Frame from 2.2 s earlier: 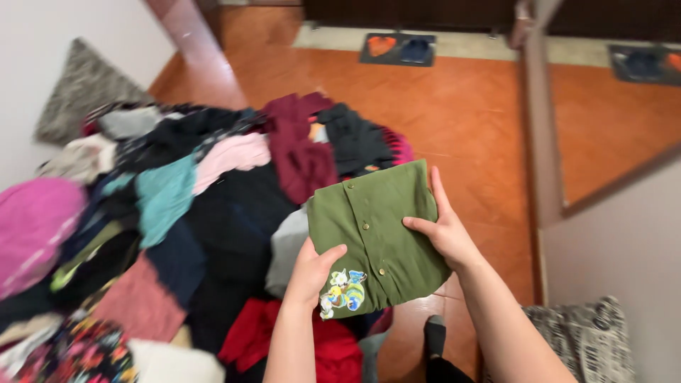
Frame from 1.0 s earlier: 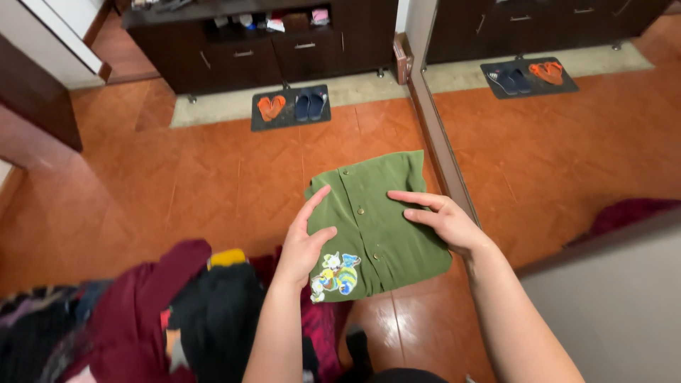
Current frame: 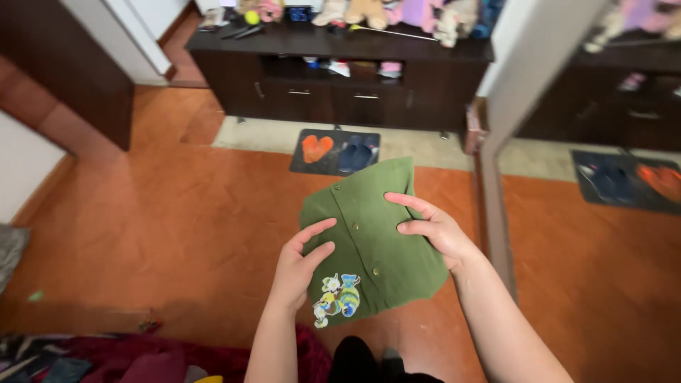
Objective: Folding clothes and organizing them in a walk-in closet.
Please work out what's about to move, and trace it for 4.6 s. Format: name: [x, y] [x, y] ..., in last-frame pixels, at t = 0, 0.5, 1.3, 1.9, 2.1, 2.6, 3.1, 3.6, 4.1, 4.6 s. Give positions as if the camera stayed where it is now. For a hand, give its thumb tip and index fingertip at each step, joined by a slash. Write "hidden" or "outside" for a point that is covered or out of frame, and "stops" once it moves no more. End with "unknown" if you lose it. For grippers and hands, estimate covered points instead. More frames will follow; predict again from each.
folded olive green button shirt: [370, 240] [255, 161] [129, 80] [96, 31] [79, 22] [42, 2] outside outside outside outside
left hand: [332, 246]/[336, 222] [229, 171]/[220, 150] [101, 86]/[96, 74] [69, 32]/[69, 26] [52, 22]/[54, 16] outside outside outside outside outside
right hand: [402, 231]/[386, 198] [277, 148]/[267, 119] [148, 72]/[138, 55] [112, 24]/[107, 12] [96, 17]/[93, 5] outside outside outside outside outside

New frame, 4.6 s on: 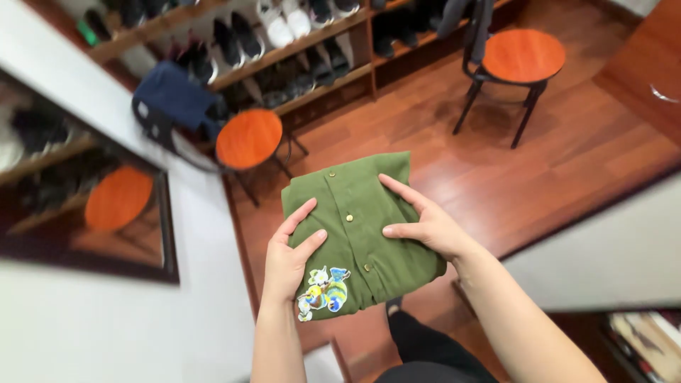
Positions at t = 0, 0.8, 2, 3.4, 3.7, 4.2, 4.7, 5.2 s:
folded olive green button shirt: [362, 233] [413, 35] outside outside outside outside outside outside
left hand: [325, 236]/[316, 203] [384, 22]/[388, 7] outside outside outside outside outside outside
right hand: [387, 236]/[380, 179] [431, 30]/[443, 2] outside outside outside outside outside outside

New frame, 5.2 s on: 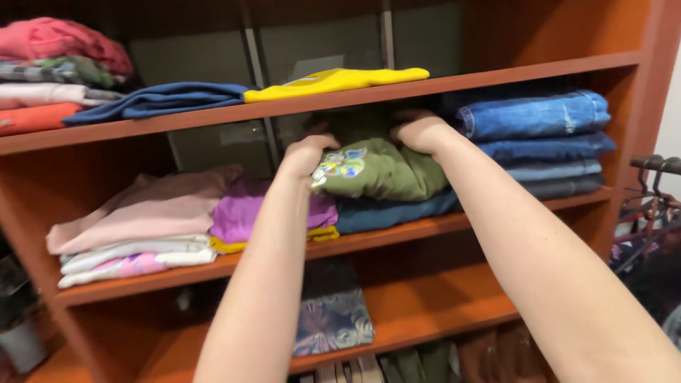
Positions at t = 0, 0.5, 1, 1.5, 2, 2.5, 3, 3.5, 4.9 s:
folded olive green button shirt: [375, 162] [396, 188] [390, 183] [390, 167] [375, 162] [280, 187] [292, 189] [311, 193] [284, 188]
left hand: [337, 144]/[338, 142] [389, 158]/[380, 159] [406, 193]/[380, 168] [363, 179]/[363, 199] [364, 153]/[383, 144] [251, 188]/[275, 170] [222, 187]/[200, 185] [265, 168]/[255, 170] [285, 224]/[267, 222]
right hand: [392, 137]/[387, 123] [394, 161]/[396, 154] [397, 170]/[394, 167] [413, 173]/[405, 150] [415, 151]/[413, 154] [314, 156]/[312, 164] [324, 155]/[320, 150] [317, 146]/[324, 137] [297, 222]/[295, 202]

